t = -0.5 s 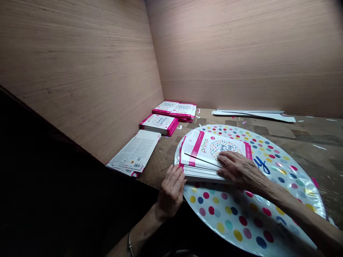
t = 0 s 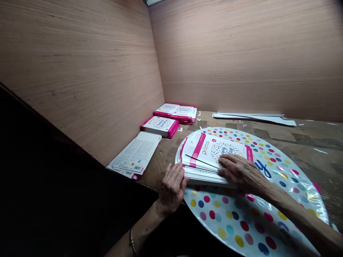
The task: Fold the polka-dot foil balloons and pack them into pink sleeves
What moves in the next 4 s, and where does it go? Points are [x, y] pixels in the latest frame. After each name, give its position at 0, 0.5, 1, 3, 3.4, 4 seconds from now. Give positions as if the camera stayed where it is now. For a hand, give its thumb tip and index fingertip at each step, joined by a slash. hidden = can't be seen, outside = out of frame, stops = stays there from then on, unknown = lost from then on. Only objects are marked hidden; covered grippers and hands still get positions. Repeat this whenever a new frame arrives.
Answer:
bunch of pink and white sleeves: [219, 152] [219, 152] [218, 149] [209, 145] [198, 131] [132, 157]
bunch of pink and white sleeves: hidden hidden hidden [212, 175] [212, 175] [207, 156]
left hand: [187, 177]/[188, 171] [187, 177]/[188, 171] [187, 177]/[188, 172] [201, 137]/[207, 135] [181, 122]/[179, 123] [130, 147]/[127, 152]
right hand: [222, 169]/[219, 163] [220, 167]/[222, 168] [218, 163]/[218, 161] [220, 142]/[213, 138] [211, 129]/[209, 126] [228, 156]/[226, 153]

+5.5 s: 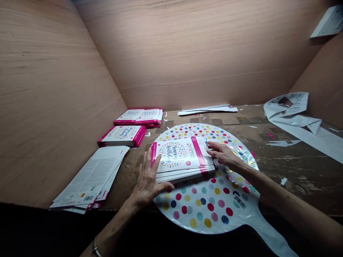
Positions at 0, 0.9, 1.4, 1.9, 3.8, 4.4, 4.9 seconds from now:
bunch of pink and white sleeves: [181, 156] [182, 149] [171, 137] [167, 136] [79, 180] [82, 178] [82, 178]
bunch of pink and white sleeves: hidden hidden [181, 161] [181, 161] [181, 161] [182, 163] [191, 185]
left hand: [172, 183]/[161, 155] [166, 164]/[174, 154] unknown
right hand: [206, 150]/[204, 141] [197, 131]/[194, 135] [194, 136]/[192, 127] [187, 130]/[186, 127] [114, 181]/[118, 175] [188, 157]/[185, 148] [201, 178]/[194, 162]

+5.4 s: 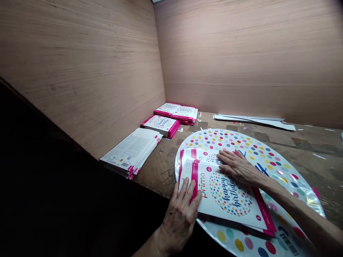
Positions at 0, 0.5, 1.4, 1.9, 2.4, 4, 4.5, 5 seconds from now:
bunch of pink and white sleeves: [225, 193] [223, 201] [223, 206] [223, 213] [220, 221] [128, 147] stops
bunch of pink and white sleeves: [204, 156] [204, 156] [204, 156] [204, 156] [204, 156] [204, 156] [208, 205] [211, 226]
left hand: [191, 208]/[203, 193] [185, 217]/[199, 201] [188, 221]/[198, 204] [189, 231]/[197, 213] [196, 233]/[193, 213] [102, 153]/[99, 154] [186, 220]/[191, 221] [189, 208]/[193, 202]
right hand: [220, 167]/[214, 158] [218, 173]/[214, 159] [215, 168]/[211, 167] [216, 180]/[212, 165] [212, 191]/[210, 170] [130, 140]/[135, 145] [207, 163]/[207, 158] [200, 192]/[207, 186]

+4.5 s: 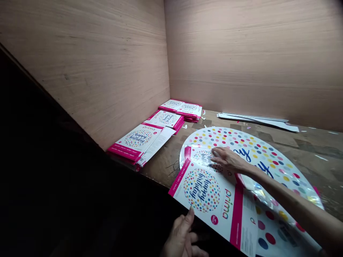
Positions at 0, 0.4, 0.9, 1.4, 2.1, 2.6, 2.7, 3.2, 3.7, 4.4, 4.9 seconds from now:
bunch of pink and white sleeves: [214, 196] [214, 212] [181, 168] [126, 148] [96, 193] [53, 222] [62, 222] [85, 214] [88, 215] [94, 216] [98, 215]
left hand: [191, 210]/[195, 212] [195, 199]/[198, 194] [133, 189]/[154, 180] [92, 155]/[103, 153] [85, 202]/[86, 199] [46, 216]/[73, 219] [50, 220]/[77, 219] [86, 209]/[93, 216] [87, 215]/[94, 220] [88, 217]/[98, 219] [86, 216]/[105, 217]
right hand: [211, 159]/[211, 154] [205, 185]/[211, 180] [194, 167]/[187, 164] [137, 145]/[130, 146] [109, 191]/[105, 192] [141, 156]/[123, 147] [145, 155]/[129, 152] [143, 142]/[132, 144] [137, 151]/[131, 157] [128, 172]/[127, 160] [126, 156]/[111, 155]

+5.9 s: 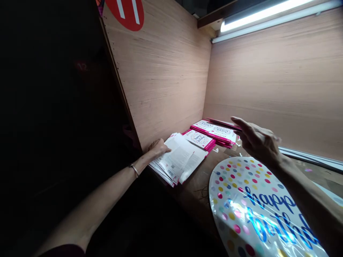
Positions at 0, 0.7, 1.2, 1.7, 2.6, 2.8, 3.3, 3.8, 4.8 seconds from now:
bunch of pink and white sleeves: [228, 125] [296, 155] [283, 171] [200, 136] [176, 150] [172, 153] stops
polka-dot happy birthday foil balloon: [271, 213] [271, 213] [271, 213] [271, 213] [271, 213] [271, 213] [275, 219] [274, 214] [274, 212]
left hand: [173, 150]/[167, 149] [188, 161]/[190, 152] [287, 159]/[285, 132] [192, 137]/[189, 136] unknown
right hand: [241, 132]/[232, 120] [324, 141]/outside [300, 158]/[318, 130] [292, 183]/[293, 165] [318, 256]/[296, 235] outside/[315, 241] outside [307, 229]/[317, 246] outside

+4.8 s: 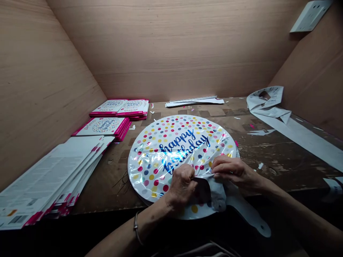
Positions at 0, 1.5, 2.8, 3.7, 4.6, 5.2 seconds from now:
polka-dot happy birthday foil balloon: [183, 153] [185, 155] [190, 155] [176, 141] stops
left hand: [195, 179]/[189, 183] [160, 119]/[157, 125] [204, 192]/[201, 197] [142, 164]/[144, 173] [129, 162]/[129, 166] [152, 174]/[158, 167]
right hand: [217, 175]/[213, 176] [224, 201]/[218, 202] [219, 120]/[213, 111] [207, 117]/[210, 123] [207, 116]/[207, 111] [214, 134]/[208, 124]

